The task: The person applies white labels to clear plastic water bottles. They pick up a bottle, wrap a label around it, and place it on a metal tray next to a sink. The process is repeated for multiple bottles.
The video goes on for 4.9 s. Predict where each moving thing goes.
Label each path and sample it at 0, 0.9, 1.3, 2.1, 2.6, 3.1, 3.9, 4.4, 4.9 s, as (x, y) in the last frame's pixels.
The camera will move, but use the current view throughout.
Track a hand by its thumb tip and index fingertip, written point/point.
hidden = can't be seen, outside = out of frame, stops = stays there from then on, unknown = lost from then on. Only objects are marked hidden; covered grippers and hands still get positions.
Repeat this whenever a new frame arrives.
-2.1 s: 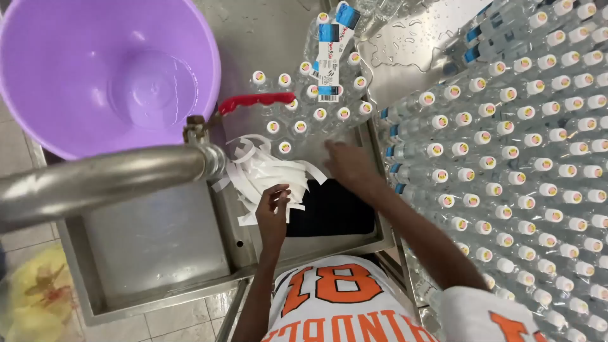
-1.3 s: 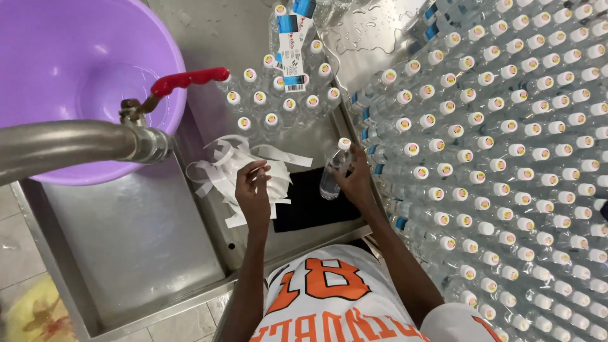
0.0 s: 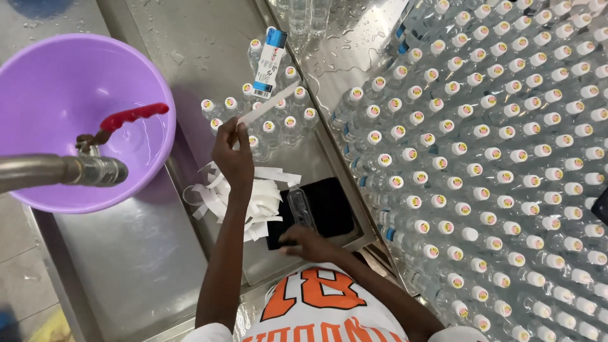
white and blue bottle label: (268, 105) (315, 184) (329, 211) (332, 223) (335, 223) (341, 230) (340, 238) (344, 219) (314, 217)
left hand: (242, 125)/(238, 118) (288, 191)/(286, 179) (316, 213)/(316, 201) (331, 219)/(335, 210) (328, 217)/(335, 212) (337, 222)/(347, 216) (343, 234)/(340, 212) (339, 238)/(338, 218) (302, 216)/(311, 210)
right hand: (285, 254)/(280, 242) (288, 311)/(282, 309) (323, 218)/(325, 203) (340, 215)/(337, 212) (338, 217)/(341, 214) (353, 221)/(354, 217) (352, 239)/(355, 228) (340, 228)/(341, 222) (312, 219)/(312, 218)

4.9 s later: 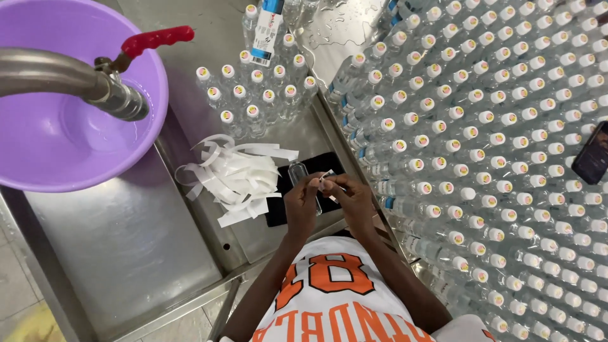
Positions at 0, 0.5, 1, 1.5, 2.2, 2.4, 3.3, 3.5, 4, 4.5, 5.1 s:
white and blue bottle label: (325, 181) (301, 172) (315, 157) (339, 153) (345, 157) (327, 161) (311, 199) stops
white label backing strip: hidden (288, 171) (250, 157) (251, 152) stops
left hand: (314, 179)/(322, 173) (279, 167)/(284, 167) (218, 156)/(221, 156) (288, 177)/(279, 148) (239, 158)/(225, 151) (257, 166)/(239, 158) (302, 198)/(299, 200) (301, 204)/(300, 208) (301, 209)/(293, 210) (301, 210)/(292, 209) (303, 206)/(299, 208)
right hand: (325, 180)/(324, 180) (311, 172)/(308, 174) (354, 160)/(350, 159) (357, 156)/(354, 156) (365, 158)/(362, 157) (343, 164)/(339, 159) (321, 207)/(318, 203) (321, 197)/(321, 204) (318, 199)/(321, 204) (321, 201)/(323, 204) (313, 201)/(320, 200)

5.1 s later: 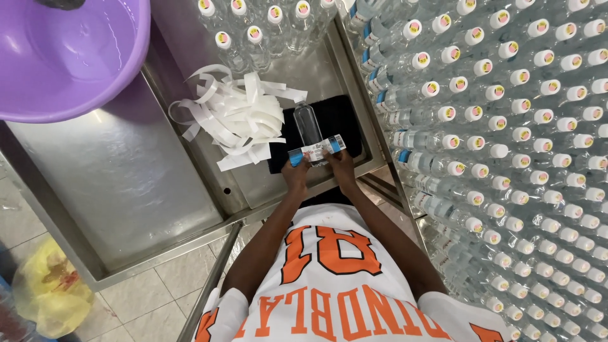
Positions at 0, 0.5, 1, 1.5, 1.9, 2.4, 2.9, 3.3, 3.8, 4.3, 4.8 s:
clear water bottle with white cap: (309, 131) (313, 129) (306, 134) (313, 135) (321, 120) (393, 124) (378, 137) (377, 132) outside outside outside
white and blue bottle label: (316, 151) (328, 149) (336, 136) (336, 144) (339, 132) (344, 113) (343, 142) (340, 144) outside hidden hidden
left hand: (309, 153)/(305, 156) (300, 151)/(296, 151) (300, 116)/(284, 110) (322, 120)/(305, 114) (349, 130)/(319, 93) (371, 150)/(359, 122) (347, 153)/(344, 117) (361, 164)/(334, 120) (286, 127)/(271, 106) (284, 130)/(274, 113) (211, 93)/(233, 58)
right hand: (321, 148)/(328, 148) (323, 157)/(343, 141) (330, 161)/(338, 140) (331, 152)/(331, 125) (363, 145)/(367, 118) (412, 116)/(428, 104) (388, 146)/(409, 123) (394, 145)/(409, 109) outside outside (261, 149)/(244, 109)

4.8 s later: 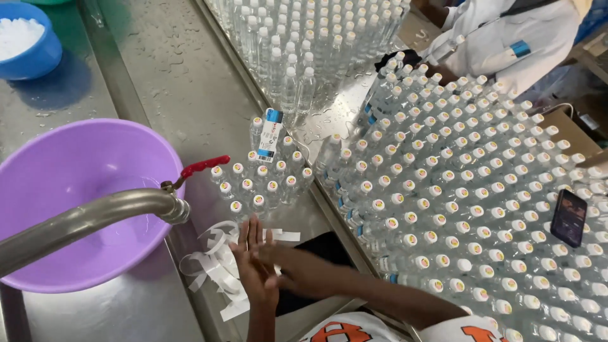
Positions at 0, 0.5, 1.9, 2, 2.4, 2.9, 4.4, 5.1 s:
clear water bottle with white cap: (301, 183) (301, 183) (325, 245) (326, 254) (296, 272) (323, 260) (330, 291) (330, 291)
white and blue bottle label: (270, 135) (270, 135) (270, 135) (270, 135) (270, 135) (270, 135) (317, 265) (343, 262)
left hand: (230, 247)/(245, 220) (333, 276)/(332, 230) (257, 258)/(263, 249) (261, 257)/(268, 250) (260, 261)/(265, 253) (268, 260)/(273, 253) (301, 247)/(300, 233) (336, 261)/(337, 256)
right hand: (270, 286)/(254, 256) (345, 224)/(322, 198) (309, 242)/(323, 220) (311, 250)/(325, 230) (298, 273)/(302, 257) (314, 263)/(328, 250) (313, 240)/(315, 224) (340, 269)/(346, 253)

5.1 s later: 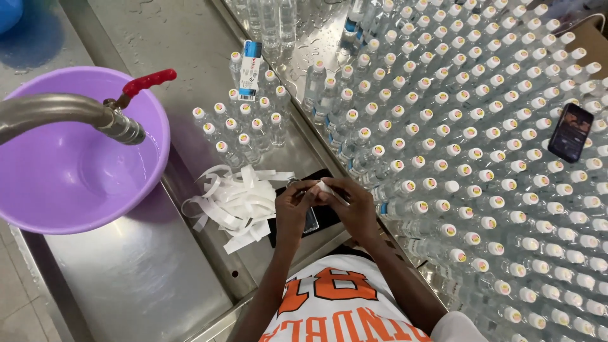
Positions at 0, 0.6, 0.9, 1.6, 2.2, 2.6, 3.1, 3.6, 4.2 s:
white and blue bottle label: (326, 189) (339, 202) (343, 206) (331, 211) (335, 192) (319, 198) (314, 200) (308, 205) (340, 178)
white label backing strip: hidden hidden hidden hidden hidden hidden hidden (297, 191) (246, 194)
left hand: (316, 186)/(318, 182) (320, 195)/(324, 184) (319, 195)/(325, 186) (323, 192)/(322, 177) (332, 206)/(324, 174) (323, 194)/(327, 173) (300, 186)/(316, 178) (285, 183)/(287, 172) (224, 184)/(208, 180)
right hand: (321, 194)/(326, 178) (334, 185)/(334, 180) (346, 187)/(344, 187) (341, 195)/(338, 191) (345, 183)/(341, 183) (323, 195)/(320, 196) (312, 195)/(310, 194) (307, 191)/(305, 192) (354, 177)/(349, 179)

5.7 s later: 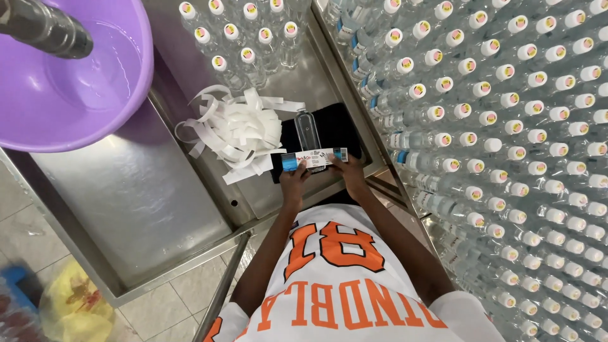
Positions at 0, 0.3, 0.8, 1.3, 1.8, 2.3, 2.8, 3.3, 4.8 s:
clear water bottle with white cap: (309, 138) (309, 138) (309, 138) (309, 138) (307, 141) (307, 164) (363, 191) (377, 163) outside
white and blue bottle label: (314, 159) (314, 158) (314, 159) (314, 157) (330, 146) (321, 150) (304, 146) (330, 124) outside
left hand: (304, 160)/(300, 165) (308, 160)/(303, 167) (307, 162)/(301, 163) (310, 159)/(303, 161) (286, 140)/(275, 130) (301, 115)/(279, 111) (370, 151)/(330, 96) (348, 147)/(327, 118) (303, 97)/(304, 86)
right hand: (329, 154)/(333, 149) (325, 149)/(329, 152) (324, 152)/(328, 154) (315, 156)/(330, 151) (321, 165)/(340, 135) (316, 151)/(327, 124) (328, 163)/(358, 108) (380, 126)/(396, 108) outside

